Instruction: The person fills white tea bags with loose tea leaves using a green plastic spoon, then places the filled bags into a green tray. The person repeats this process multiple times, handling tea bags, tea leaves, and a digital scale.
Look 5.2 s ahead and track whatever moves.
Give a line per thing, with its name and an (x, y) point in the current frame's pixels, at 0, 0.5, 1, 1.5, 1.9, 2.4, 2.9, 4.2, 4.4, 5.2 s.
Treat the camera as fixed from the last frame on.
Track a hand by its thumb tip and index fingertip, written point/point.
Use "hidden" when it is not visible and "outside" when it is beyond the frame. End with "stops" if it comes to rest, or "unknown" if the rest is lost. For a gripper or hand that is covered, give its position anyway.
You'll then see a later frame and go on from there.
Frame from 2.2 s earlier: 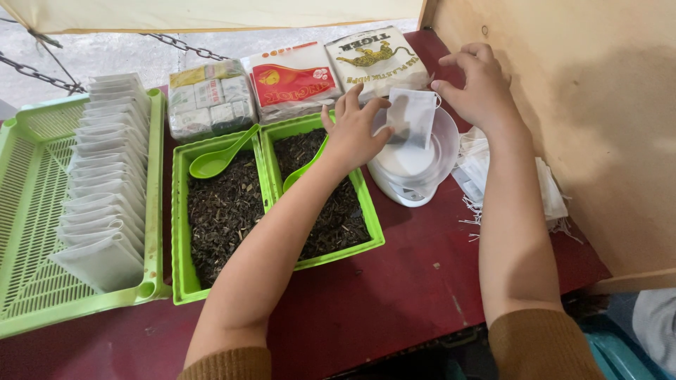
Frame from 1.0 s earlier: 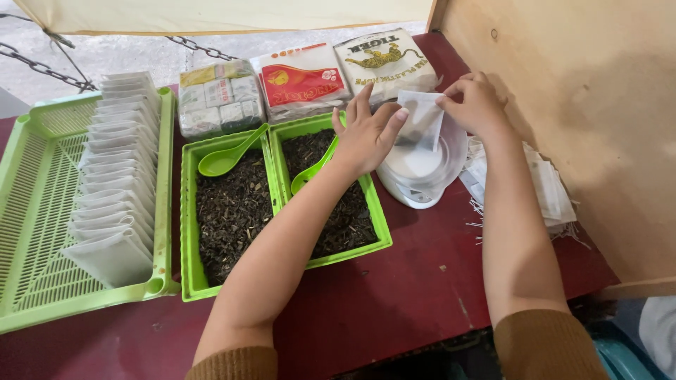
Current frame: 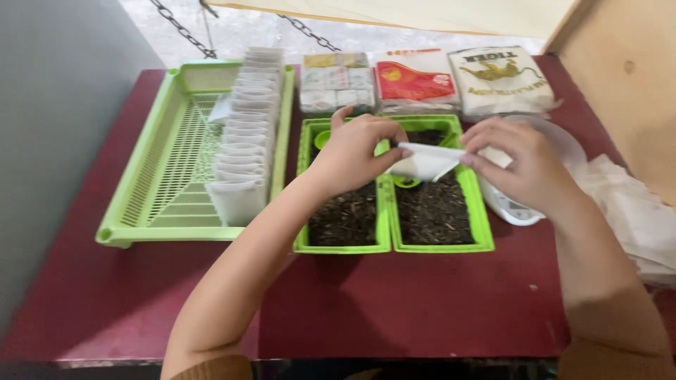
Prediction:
filled white tea bag: (427, 163) (270, 131) (167, 107) (191, 119) (194, 126) (194, 120) (213, 102) (224, 89) (225, 88) (227, 84)
filled white tea bag: (221, 110) (221, 110) (221, 110) (221, 110) (221, 110) (209, 89) (221, 72) (215, 67) (221, 67) (224, 60)
left hand: (409, 151)/(403, 151) (260, 113)/(247, 102) (147, 82)/(150, 75) (171, 107)/(178, 103) (171, 114)/(180, 112) (174, 108)/(180, 107) (194, 83)/(205, 82) (202, 91)/(188, 71) (204, 94)/(190, 71) (205, 80)/(198, 49)
right hand: (462, 159)/(466, 160) (299, 129)/(292, 122) (190, 93)/(185, 94) (184, 90)/(189, 88) (228, 119)/(233, 123) (224, 94)/(232, 101) (230, 60)/(229, 65) (232, 66)/(239, 68) (240, 63)/(246, 66) (262, 52)/(269, 46)

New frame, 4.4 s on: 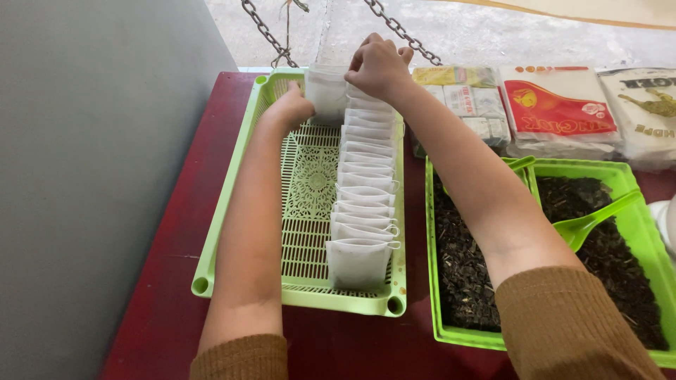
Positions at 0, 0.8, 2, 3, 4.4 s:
empty white tea bag: hidden hidden outside outside (617, 276)
left hand: (308, 112)/(288, 81) (310, 96)/(302, 57) outside outside (609, 266)/(596, 262)
right hand: (348, 75)/(354, 79) (391, 69)/(397, 61) outside outside (672, 280)/(664, 271)

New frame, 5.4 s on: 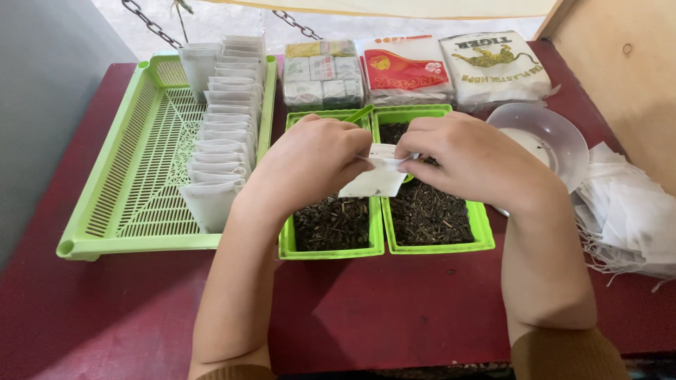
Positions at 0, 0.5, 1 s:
empty white tea bag: (375, 174) (380, 161) (382, 163)
left hand: (366, 163)/(356, 165) (362, 146)/(357, 149) (368, 149)/(364, 153)

